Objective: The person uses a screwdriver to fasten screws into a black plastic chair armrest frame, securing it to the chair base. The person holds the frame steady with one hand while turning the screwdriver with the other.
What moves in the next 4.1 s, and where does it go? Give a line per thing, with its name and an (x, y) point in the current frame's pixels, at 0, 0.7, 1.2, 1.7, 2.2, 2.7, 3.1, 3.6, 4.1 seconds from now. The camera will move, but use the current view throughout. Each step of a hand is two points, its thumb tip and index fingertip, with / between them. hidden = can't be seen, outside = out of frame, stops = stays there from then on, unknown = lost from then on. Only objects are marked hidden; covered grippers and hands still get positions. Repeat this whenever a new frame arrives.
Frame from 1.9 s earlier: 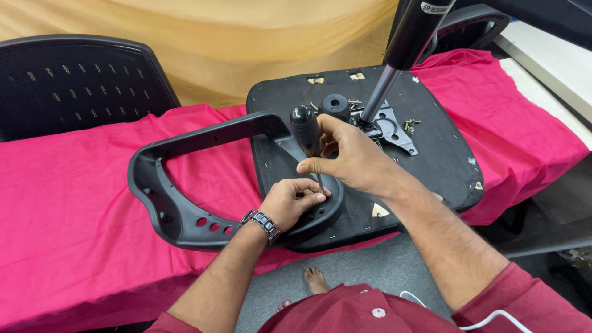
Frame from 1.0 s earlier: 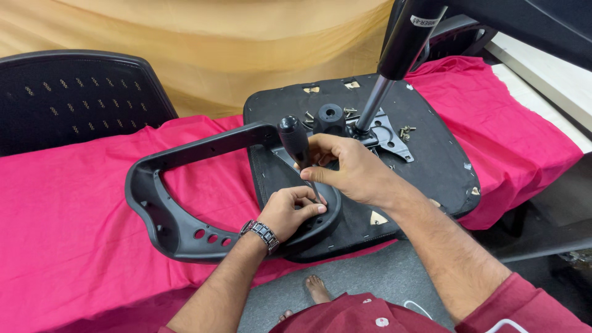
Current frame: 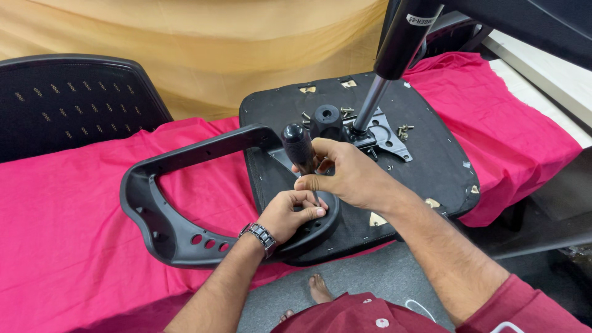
black-handled screwdriver: (303, 161) (307, 155) (302, 155) (299, 161) (295, 163) (296, 160) (295, 159) stops
right hand: (299, 186)/(299, 170) (302, 183)/(299, 163) (299, 180)/(302, 160) (295, 187)/(299, 162) (291, 187)/(298, 164) (300, 177)/(295, 163) (293, 179)/(295, 161) (294, 179)/(293, 165) (293, 179)/(291, 160)

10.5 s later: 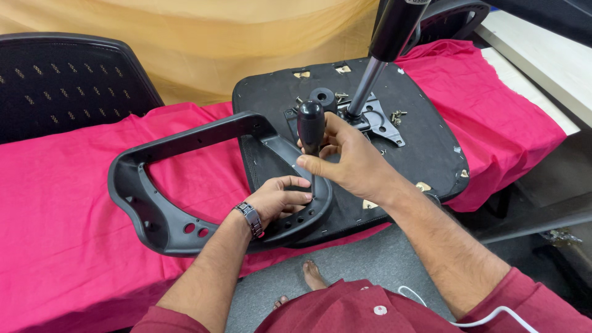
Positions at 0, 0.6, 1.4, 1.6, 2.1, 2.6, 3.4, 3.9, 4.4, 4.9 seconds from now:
black-handled screwdriver: (312, 141) (313, 144) (307, 132) (302, 130) (307, 126) (313, 123) (310, 126) (316, 120) (309, 124) (314, 119)
right hand: (301, 164)/(302, 139) (301, 166)/(301, 143) (295, 157)/(299, 131) (297, 155)/(298, 136) (302, 149)/(298, 126) (305, 146)/(300, 117) (302, 146)/(303, 128) (307, 140)/(301, 105) (305, 146)/(298, 119) (308, 140)/(304, 116)

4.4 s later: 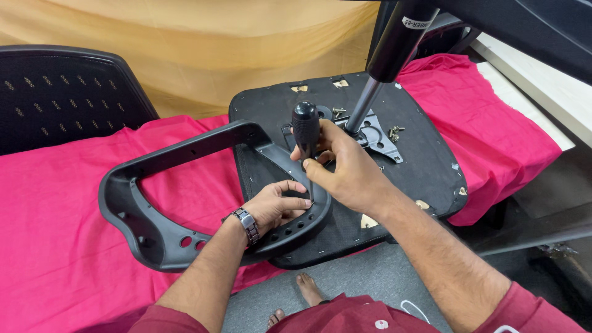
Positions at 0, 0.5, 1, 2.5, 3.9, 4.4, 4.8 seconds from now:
left hand: (308, 204)/(303, 190) (307, 204)/(303, 191) (307, 204)/(303, 190) (309, 203)/(304, 190) (309, 204)/(310, 197) stops
right hand: (303, 165)/(297, 137) (306, 159)/(303, 135) (306, 163)/(306, 135) (305, 161)/(310, 141) (304, 155)/(305, 129) (302, 166)/(314, 139) (302, 164)/(310, 140)

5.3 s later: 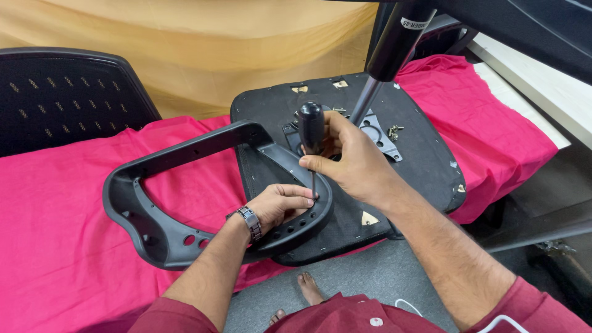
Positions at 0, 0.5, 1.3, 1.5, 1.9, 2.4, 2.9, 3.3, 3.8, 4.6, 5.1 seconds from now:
black-handled screwdriver: (312, 142) (311, 142) (299, 146) (303, 145) (296, 148) (297, 146) (308, 148) (299, 154) (317, 144) (318, 141) (313, 144)
right hand: (299, 162)/(306, 132) (306, 160)/(300, 131) (296, 165)/(297, 136) (298, 163)/(297, 139) (294, 166)/(293, 132) (297, 165)/(295, 138) (294, 166)/(301, 141) (296, 171)/(299, 145) (295, 167)/(306, 142) (300, 157)/(306, 131) (301, 163)/(304, 139)

